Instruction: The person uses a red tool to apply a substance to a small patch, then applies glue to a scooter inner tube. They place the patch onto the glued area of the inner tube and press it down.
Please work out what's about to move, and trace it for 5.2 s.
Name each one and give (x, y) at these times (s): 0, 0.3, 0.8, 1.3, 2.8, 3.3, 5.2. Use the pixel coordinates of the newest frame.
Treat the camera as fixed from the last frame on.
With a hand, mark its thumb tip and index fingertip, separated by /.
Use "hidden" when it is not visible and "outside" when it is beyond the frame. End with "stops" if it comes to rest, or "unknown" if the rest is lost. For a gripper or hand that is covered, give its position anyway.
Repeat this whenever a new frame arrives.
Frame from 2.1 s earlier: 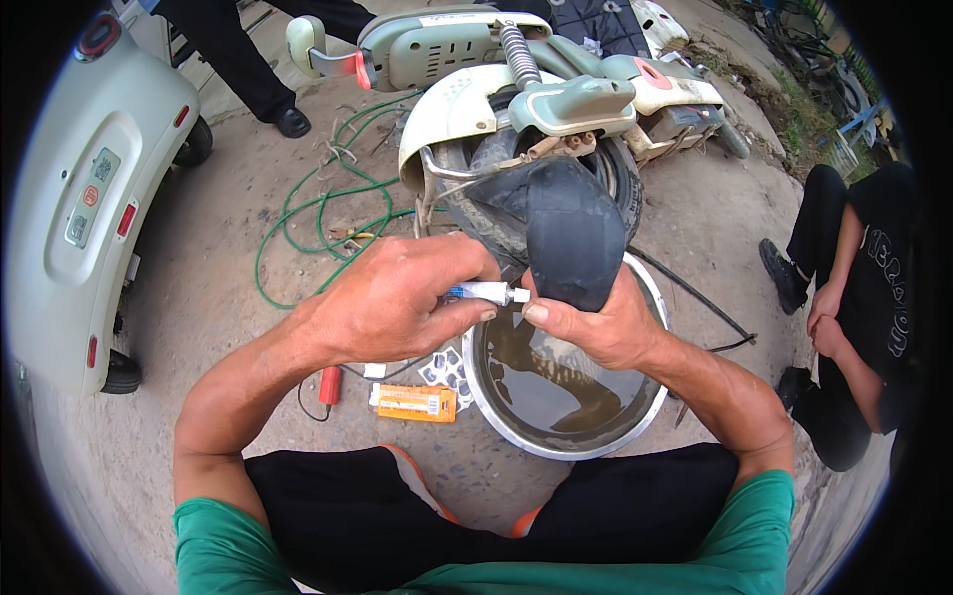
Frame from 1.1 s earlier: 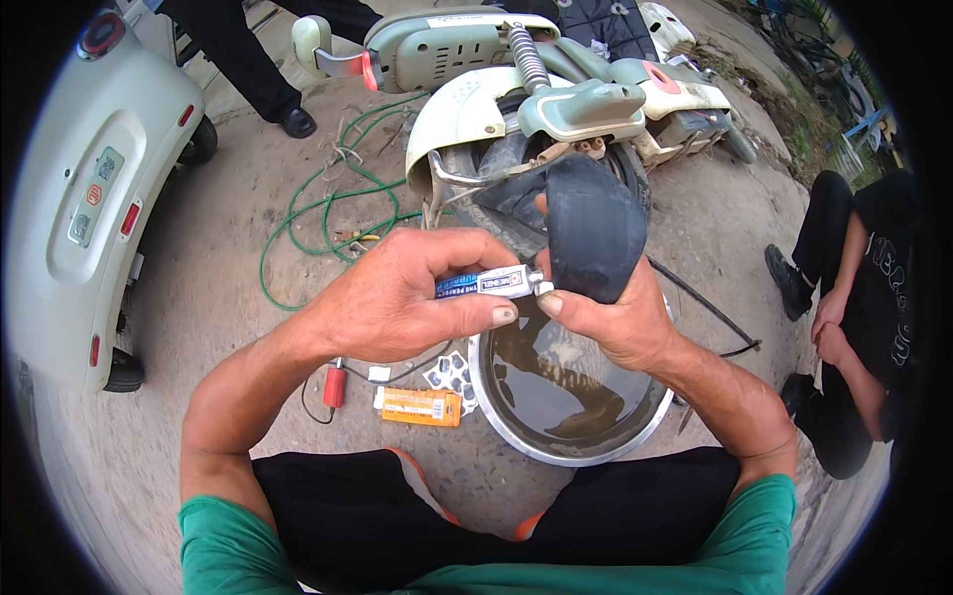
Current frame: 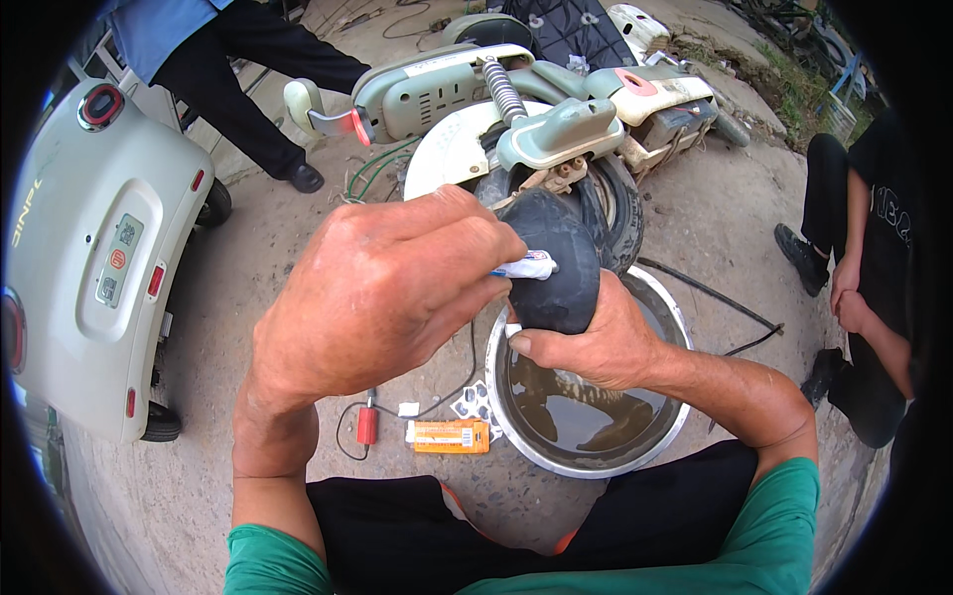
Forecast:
white and blue glue tube: (515, 268) (506, 261) (497, 269) (521, 285) (465, 300) (462, 263) (457, 287)
small white tube cap: (512, 330) (510, 329) (511, 329) (510, 330) hidden (516, 320) (532, 284)
black rubber inner tube: (557, 262) (553, 262) (552, 263) (551, 263) (557, 254) (554, 257) (572, 230)
left hand: (485, 291)/(508, 251) (473, 280)/(489, 245) (460, 288)/(475, 257) (470, 306)/(490, 278) (466, 325)/(478, 282) (461, 279)/(470, 249) (464, 304)/(471, 278)
right hand: (519, 347)/(516, 313) (518, 344)/(516, 313) (517, 345)/(516, 314) (516, 342)/(516, 315) (524, 330)/(519, 296) (521, 335)/(518, 300) (530, 292)/(523, 242)

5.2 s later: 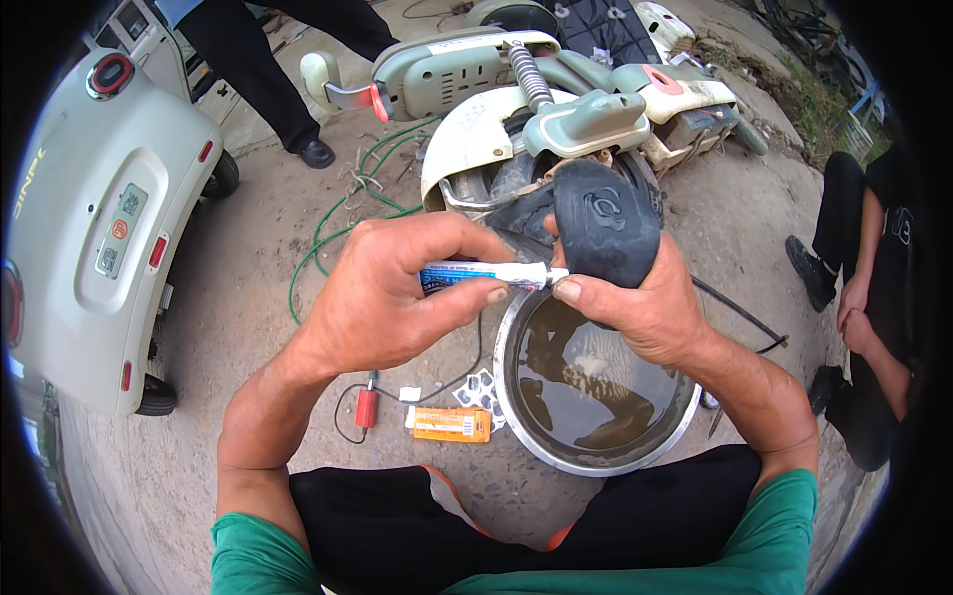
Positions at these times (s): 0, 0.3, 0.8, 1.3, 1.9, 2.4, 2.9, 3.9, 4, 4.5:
white and blue glue tube: (482, 274) (494, 274) (517, 278) (523, 274) (486, 274) (505, 273) (533, 265) (492, 283) (489, 283) (514, 270)
small white tube cap: (560, 275) (559, 270) (565, 271) (563, 267) (555, 270) (554, 269) (550, 258) (546, 269) stops
black rubber inner tube: (605, 223) (600, 222) (591, 232) (586, 232) (587, 227) (588, 227) (584, 219) (594, 220) (590, 219) (586, 216)
left hand: (488, 291)/(497, 264) (491, 290)/(505, 260) (498, 298)/(518, 264) (496, 296)/(514, 264) (501, 287)/(502, 270) (518, 279)/(513, 278) (509, 284)/(513, 261) (517, 307)/(505, 270) (516, 308)/(505, 271) (499, 285)/(499, 258)
right hand: (558, 283)/(552, 231) (560, 274)/(553, 241) (568, 265)/(556, 264) (566, 252)/(554, 261) (556, 265)/(555, 252) (553, 266)/(554, 249) (552, 248)/(553, 239) (558, 286)/(548, 248) (554, 284)/(546, 251) (543, 267)/(544, 245)

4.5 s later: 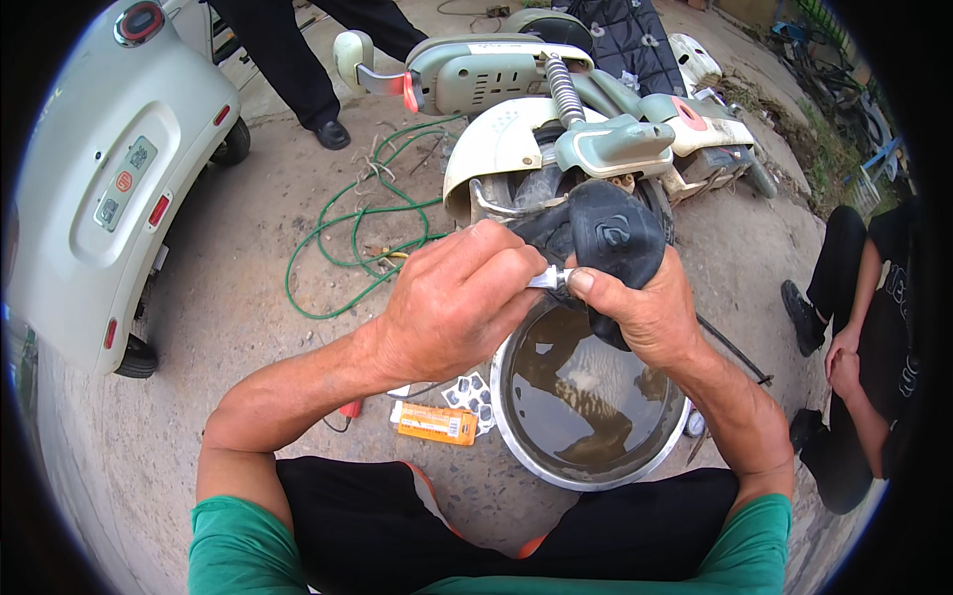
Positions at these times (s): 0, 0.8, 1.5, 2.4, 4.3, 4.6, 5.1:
white and blue glue tube: (542, 280) (514, 284) (541, 275) (443, 217) (449, 222) (465, 243) (412, 208)
small white tube cap: (567, 278) (575, 273) (564, 274) (437, 152) (392, 197) (412, 220) (347, 191)
black rubber inner tube: (616, 238) (623, 239) (613, 239) (583, 229) (530, 256) (544, 249) (524, 260)
left hand: (523, 292)/(531, 266) (533, 305)/(529, 272) (520, 289)/(529, 267) (466, 234)/(459, 220) (494, 238)/(476, 229) (501, 254)/(481, 239) (467, 225)/(447, 217)
right hand: (570, 281)/(571, 260) (581, 282)/(576, 242) (570, 275)/(571, 254) (570, 287)/(570, 241) (504, 326)/(497, 290) (505, 328)/(498, 291) (515, 317)/(503, 284)

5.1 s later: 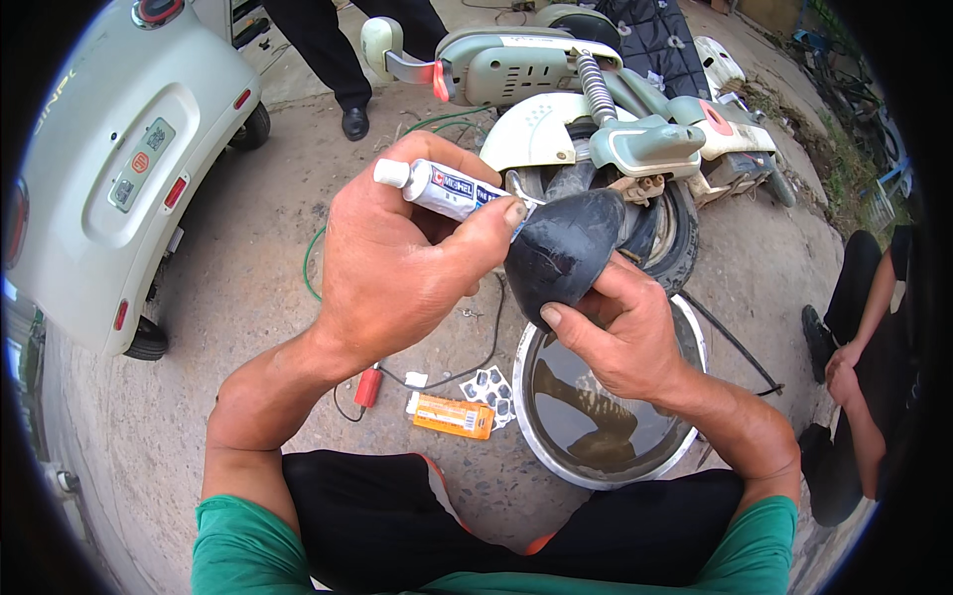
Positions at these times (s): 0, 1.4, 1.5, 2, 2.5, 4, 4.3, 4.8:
white and blue glue tube: (459, 193) (513, 216) (486, 198) (524, 220) (531, 234) (525, 241) (511, 230) (509, 219)
small white tube cap: (390, 173) (456, 189) (427, 171) (475, 186) (484, 201) (470, 227) (444, 211) (460, 185)
black rubber inner tube: (563, 254) (582, 243) (570, 250) (588, 244) (591, 240) (591, 234) (591, 238) (573, 254)
left hand: (516, 214)/(493, 205) (553, 231)/(532, 212) (531, 215)/(511, 202) (561, 237)/(539, 218) (566, 248)/(543, 228) (552, 257)/(539, 228) (549, 252)/(533, 221) (550, 242)/(532, 226)
right hand: (551, 312)/(541, 278) (553, 305)/(540, 256) (554, 308)/(542, 259) (549, 319)/(537, 272) (550, 321)/(540, 275) (559, 303)/(551, 254) (560, 307)/(552, 256) (548, 328)/(543, 284)

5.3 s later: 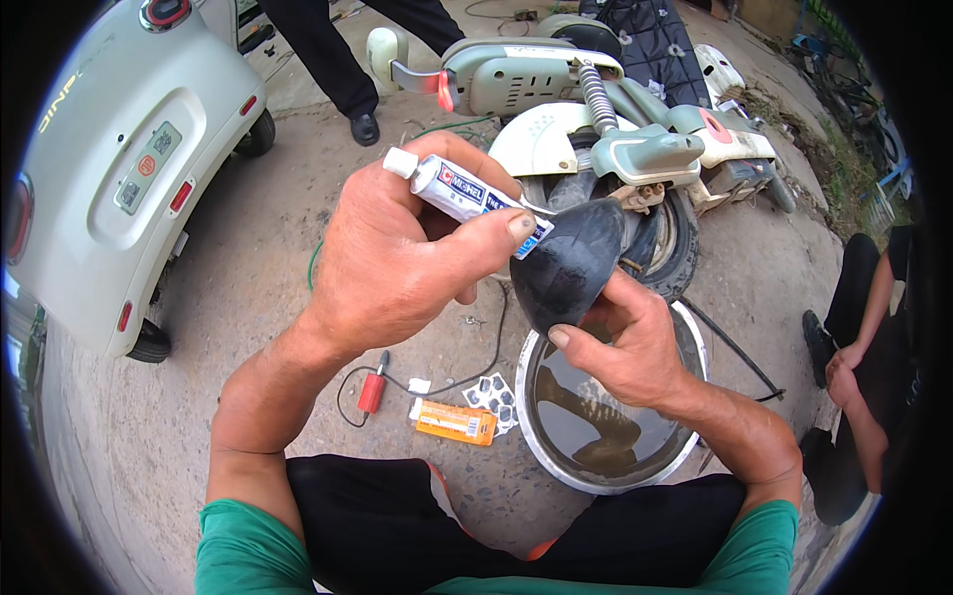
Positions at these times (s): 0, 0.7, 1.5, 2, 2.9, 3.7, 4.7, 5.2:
white and blue glue tube: (474, 198) (425, 376) (453, 414) (453, 417) (445, 422) (445, 422) (454, 422) (453, 364)
small white tube cap: (399, 162) (432, 366) hidden hidden hidden hidden hidden hidden
black rubber inner tube: (567, 263) (635, 257) (639, 294) (637, 296) (643, 302) (603, 329) stops
small tire patch on white backing: hidden hidden hidden hidden hidden (494, 354) (517, 362) (508, 357)
left hand: (523, 225)/(507, 202) (435, 398)/(425, 388) (445, 429)/(444, 414) (444, 431)/(439, 415) (482, 396)/(483, 382) (480, 348)/(480, 341) (453, 432)/(449, 414) (459, 378)/(462, 358)
right hand: (558, 332)/(552, 286) (668, 289)/(627, 230) (602, 336)/(606, 247) (594, 341)/(599, 242) (603, 350)/(593, 263) (554, 389)/(539, 345) (526, 370)/(539, 370) (518, 370)/(525, 367)

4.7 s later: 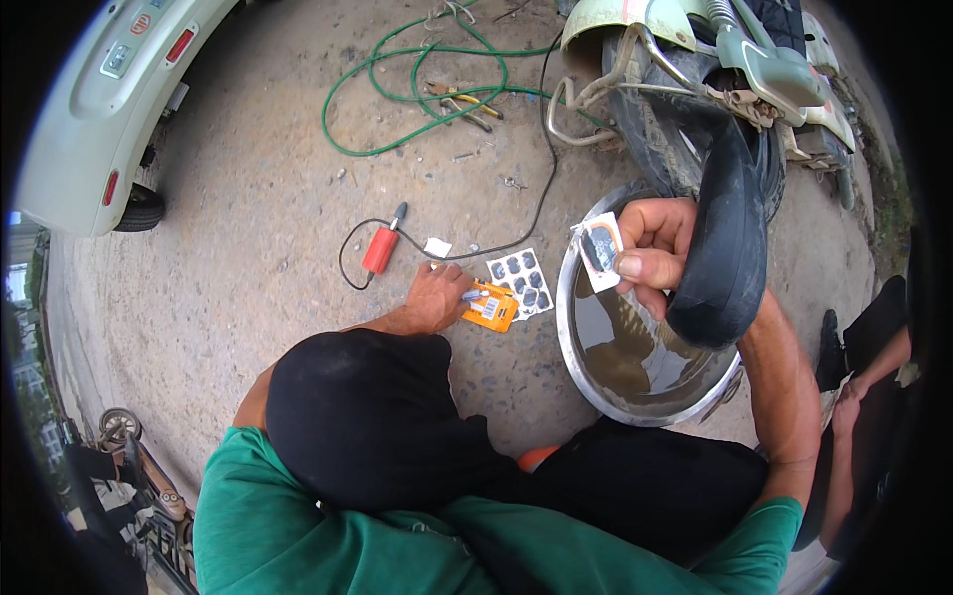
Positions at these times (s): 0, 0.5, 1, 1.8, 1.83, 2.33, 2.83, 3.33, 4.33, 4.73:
white and blue glue tube: (471, 296) (507, 232) (527, 249) (514, 273) (509, 276) (529, 237) (557, 243) (555, 241) (561, 248) (531, 193)
black rubber inner tube: (724, 241) (714, 240) (702, 244) (704, 244) (704, 242) (707, 239) (700, 244) (704, 246) (705, 247) (714, 246)
small tire patch on white backing: (600, 250) (590, 241) (577, 260) (581, 255) (582, 254) (593, 232) (591, 233) (596, 235) (597, 234) (606, 227)
left hand: (467, 306)/(465, 285) (507, 252)/(515, 226) (529, 274)/(542, 244) (548, 273)/(546, 266) (547, 275)/(545, 270) (519, 264)/(534, 234) (520, 258)/(538, 237) (521, 252)/(536, 236) (527, 258)/(538, 245) (531, 235)/(538, 190)
right hand: (614, 265)/(623, 268) (603, 263)/(607, 259) (599, 280)/(597, 273) (600, 276)/(604, 275) (602, 275)/(607, 274) (609, 251)/(614, 262) (605, 254)/(615, 261) (607, 258)/(620, 263) (610, 253)/(617, 263) (615, 243)/(625, 255)

